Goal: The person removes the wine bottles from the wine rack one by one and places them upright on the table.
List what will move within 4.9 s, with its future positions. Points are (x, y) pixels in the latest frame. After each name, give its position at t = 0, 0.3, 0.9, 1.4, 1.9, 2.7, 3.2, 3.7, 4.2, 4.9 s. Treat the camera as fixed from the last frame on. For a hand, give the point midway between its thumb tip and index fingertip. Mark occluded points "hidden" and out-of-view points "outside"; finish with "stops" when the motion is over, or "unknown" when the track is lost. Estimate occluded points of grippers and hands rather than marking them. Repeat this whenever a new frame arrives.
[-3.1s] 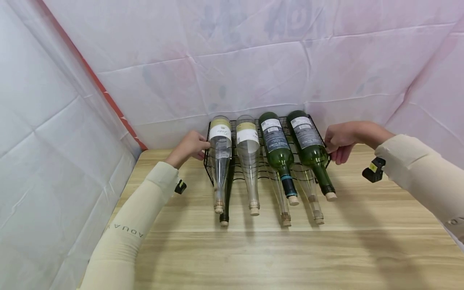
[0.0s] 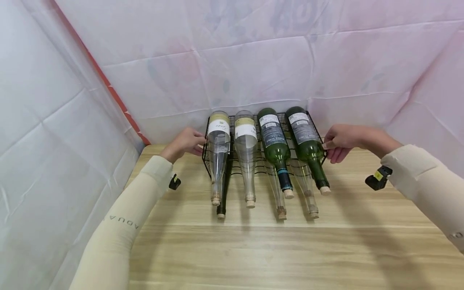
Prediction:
green wine bottle with plain neck: (307, 140) (307, 140) (307, 140) (307, 140) (307, 140) (306, 141) (307, 139) (307, 137) (308, 132) (311, 120)
right hand: (335, 150) (335, 150) (332, 136) (321, 127) (318, 141) (316, 148) (317, 145) (321, 134) (320, 129) (324, 119)

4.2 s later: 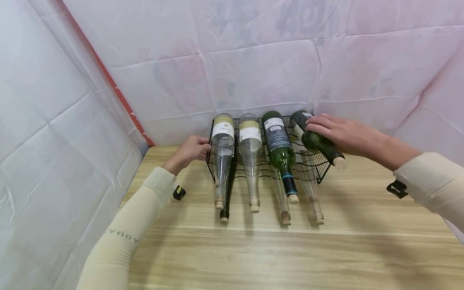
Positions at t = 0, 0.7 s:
green wine bottle with plain neck: (314, 135) (318, 124)
right hand: (327, 133) (331, 122)

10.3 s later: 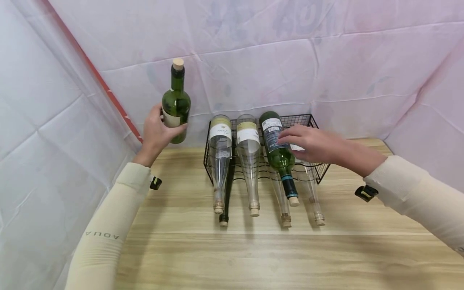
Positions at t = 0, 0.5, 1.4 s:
green wine bottle with plain neck: hidden (165, 114) (150, 127)

